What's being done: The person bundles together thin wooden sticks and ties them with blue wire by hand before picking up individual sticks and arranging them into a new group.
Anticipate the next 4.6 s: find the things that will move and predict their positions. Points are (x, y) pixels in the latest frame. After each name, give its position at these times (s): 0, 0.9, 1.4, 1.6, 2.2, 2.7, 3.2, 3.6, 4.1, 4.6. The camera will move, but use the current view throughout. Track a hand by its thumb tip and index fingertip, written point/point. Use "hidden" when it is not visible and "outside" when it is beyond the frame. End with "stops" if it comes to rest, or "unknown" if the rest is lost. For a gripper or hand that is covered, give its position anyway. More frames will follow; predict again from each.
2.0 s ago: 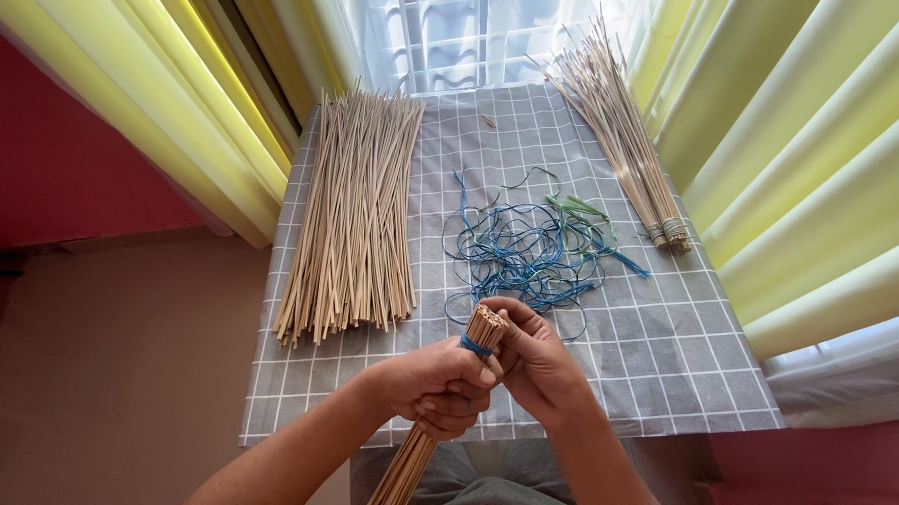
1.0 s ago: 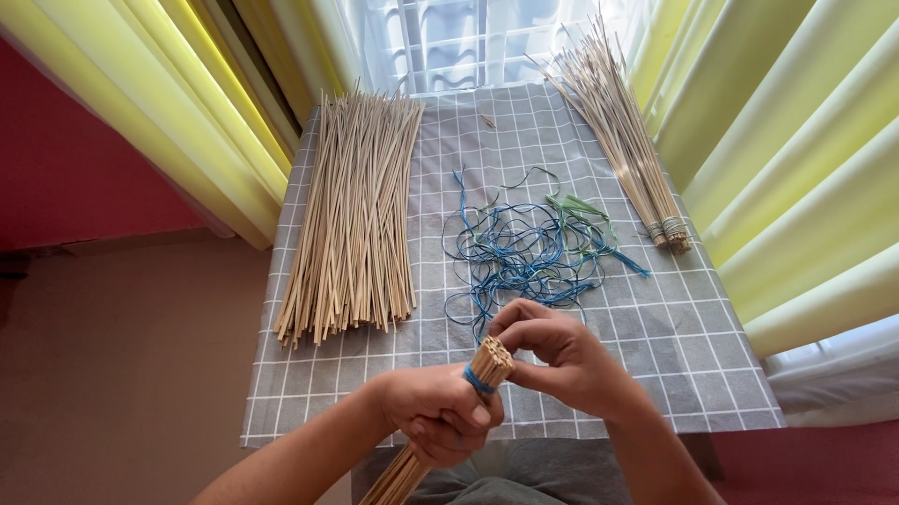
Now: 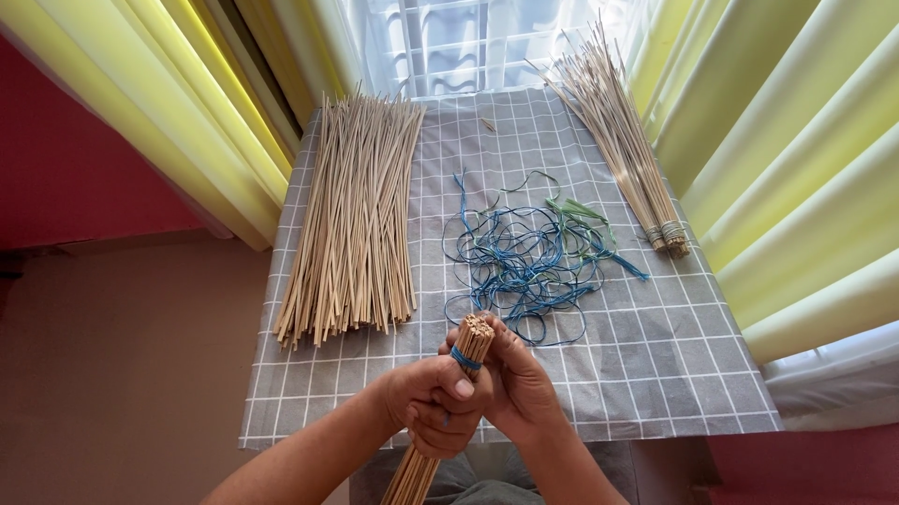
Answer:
bundle of thin wooden sticks with blue tie: (420, 463) (421, 466) (413, 468) (407, 471) (396, 463) (406, 461) (405, 456) (394, 463) (421, 473) (415, 482)
short piece of blue twine: (466, 359) (467, 362) (463, 366) (471, 382) (468, 371) (470, 354) (485, 333) (491, 329) (490, 325) hidden
left hand: (468, 392)/(439, 397) (468, 394)/(439, 401) (457, 396)/(431, 402) (467, 414)/(439, 417) (465, 393)/(458, 423) (453, 339)/(478, 406) (456, 338)/(458, 330) (489, 347)/(485, 326) (483, 313)/(472, 324) (499, 314)/(495, 321)
right hand: (494, 325)/(471, 325) (484, 340)/(484, 327) (482, 363)/(486, 372) (499, 378)/(501, 395) (485, 379)/(494, 382) (482, 360)/(487, 361) (498, 343)/(500, 341) (500, 344)/(503, 332) (500, 333)/(501, 323) (514, 318)/(515, 313)

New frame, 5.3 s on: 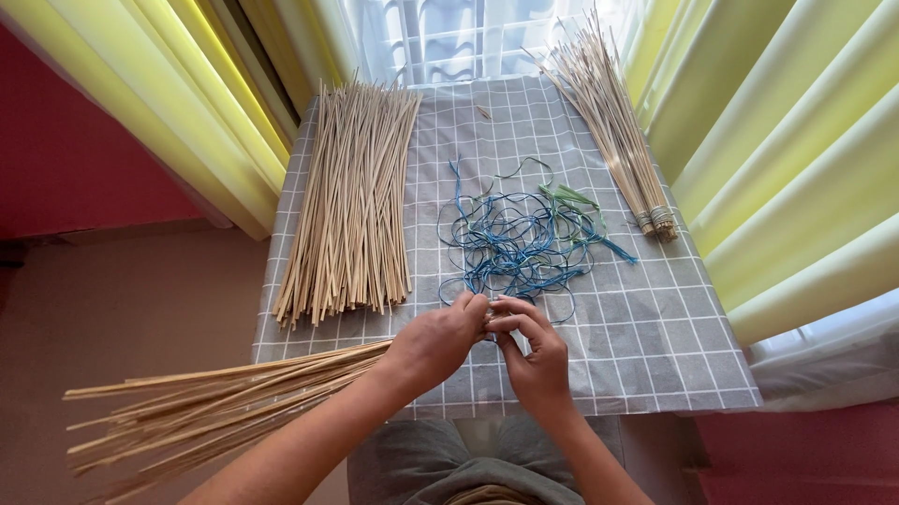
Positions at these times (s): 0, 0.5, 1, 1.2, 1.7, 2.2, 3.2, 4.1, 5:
bundle of thin wooden sticks with blue tie: (281, 393) (312, 335) (327, 348) (318, 354) (317, 384) (349, 371) (353, 379) (349, 383) (360, 374)
left hand: (489, 330)/(477, 320) (481, 328)/(487, 325) (489, 326)/(491, 329) (489, 326)/(489, 330) (510, 328)/(498, 334) (515, 330)/(516, 332) (531, 329)/(527, 332) (288, 227)/(275, 247) (289, 207)/(290, 212)
right hand: (495, 329)/(488, 327) (498, 328)/(494, 329) (501, 321)/(496, 324) (500, 321)/(496, 324) (513, 335)/(510, 335) (526, 340)/(523, 337) (532, 341)/(528, 325) (526, 341)/(523, 326) (525, 338)/(522, 324)

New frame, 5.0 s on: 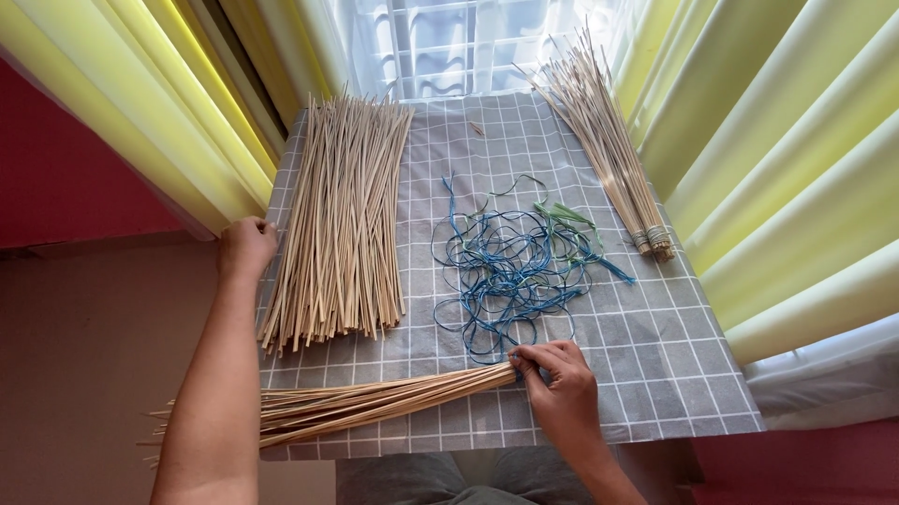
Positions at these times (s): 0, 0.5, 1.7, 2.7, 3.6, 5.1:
left hand: (272, 226)/(272, 231) (281, 225)/(281, 228) (521, 391)/(510, 357) (513, 367)/(512, 354) (516, 362)/(510, 361) (520, 375)/(521, 371)

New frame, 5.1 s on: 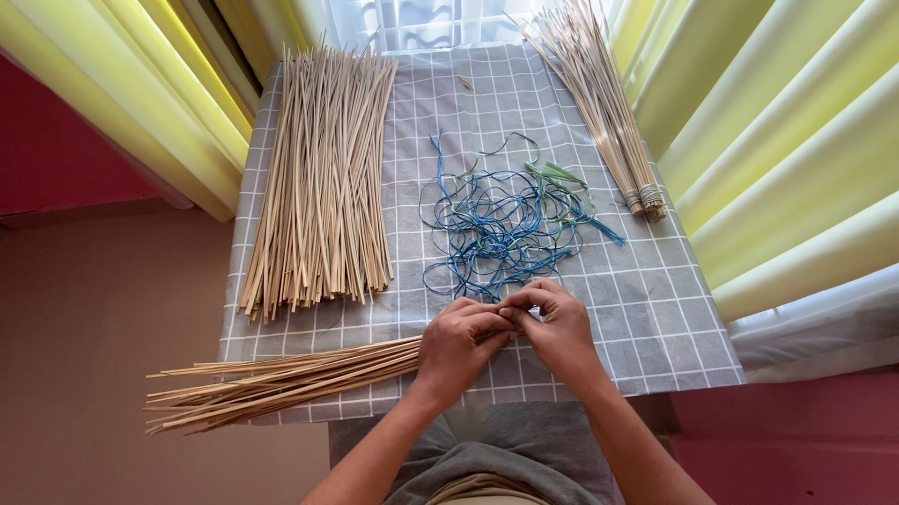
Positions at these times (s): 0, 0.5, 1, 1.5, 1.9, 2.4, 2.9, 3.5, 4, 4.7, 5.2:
left hand: (510, 335)/(511, 332) (512, 330)/(513, 326) (511, 326)/(513, 320) (513, 330)/(509, 318) (510, 330)/(509, 318) (511, 327)/(509, 315) (512, 331)/(511, 320) (498, 324)/(499, 319) stops
right hand: (502, 309)/(500, 306) (525, 293)/(519, 286) (521, 321)/(520, 319) (520, 333)/(512, 306) (515, 335)/(512, 317) (520, 340)/(517, 316) (520, 341)/(517, 327) (517, 340)/(513, 326) (518, 334)/(517, 326) (507, 336)/(499, 318) (517, 312)/(516, 306)

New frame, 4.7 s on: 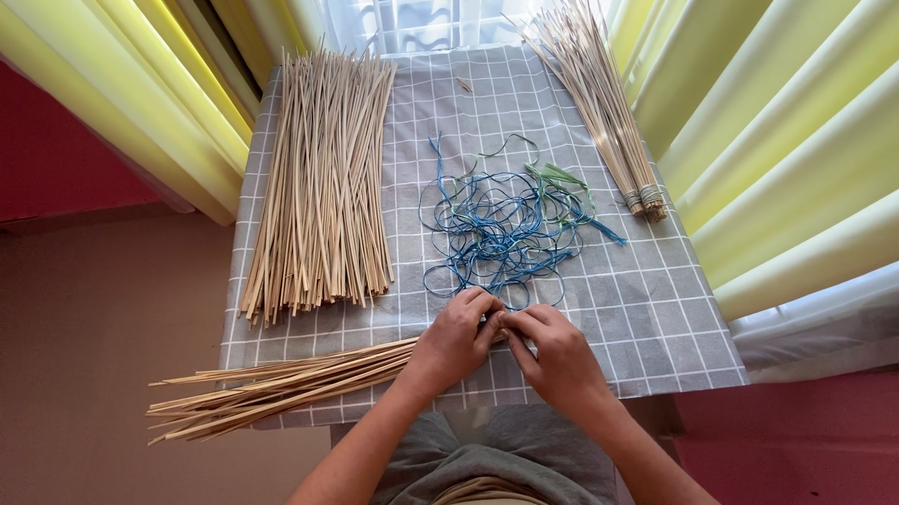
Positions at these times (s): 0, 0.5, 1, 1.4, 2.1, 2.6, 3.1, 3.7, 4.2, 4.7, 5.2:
right hand: (508, 335)/(500, 317) (517, 311)/(517, 306) (515, 322)/(513, 317) (511, 330)/(512, 324) (515, 328)/(513, 314) (511, 329)/(513, 319) (514, 323)/(509, 322) (519, 319)/(518, 314) (509, 326)/(513, 320) (512, 321)/(517, 323) (509, 326)/(524, 325)

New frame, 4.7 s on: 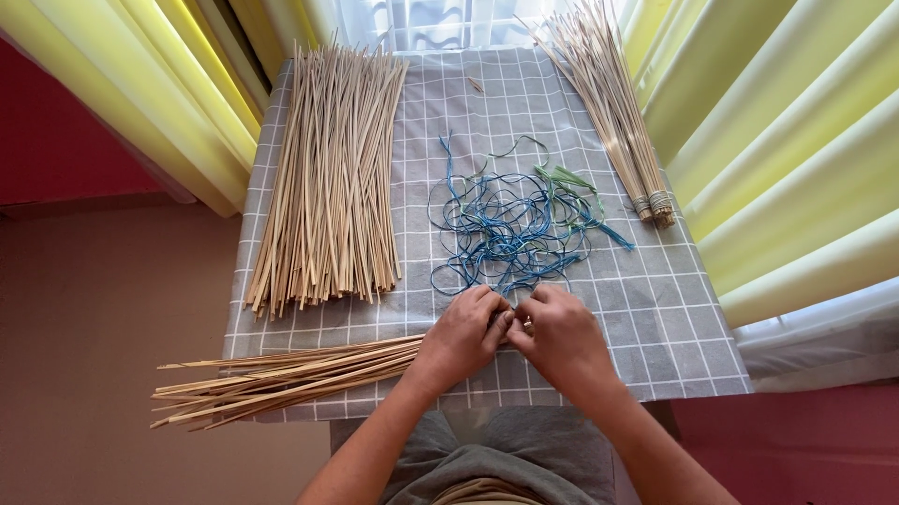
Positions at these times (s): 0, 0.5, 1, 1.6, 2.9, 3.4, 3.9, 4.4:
bundle of thin wooden sticks with blue tie: (343, 366) (345, 367) (346, 368) (346, 368) (341, 386) (352, 363) (471, 230) (610, 95)
short piece of blue twine: (514, 323) (517, 330) (516, 328) (516, 331) (518, 330) (564, 375) (612, 282) (643, 220)
left hand: (509, 316)/(504, 320) (511, 320)/(507, 321) (511, 322)/(509, 323) (507, 317)/(507, 320) (509, 325)/(503, 328) (559, 367)/(554, 363) (641, 472)/(636, 463) (575, 312)/(573, 303)
right hand: (517, 321)/(523, 323) (514, 326)/(529, 325) (518, 299)/(528, 301) (521, 323)/(522, 325) (529, 347)/(530, 341) (545, 372)/(540, 379) (562, 369)/(519, 365) (602, 154)/(626, 142)

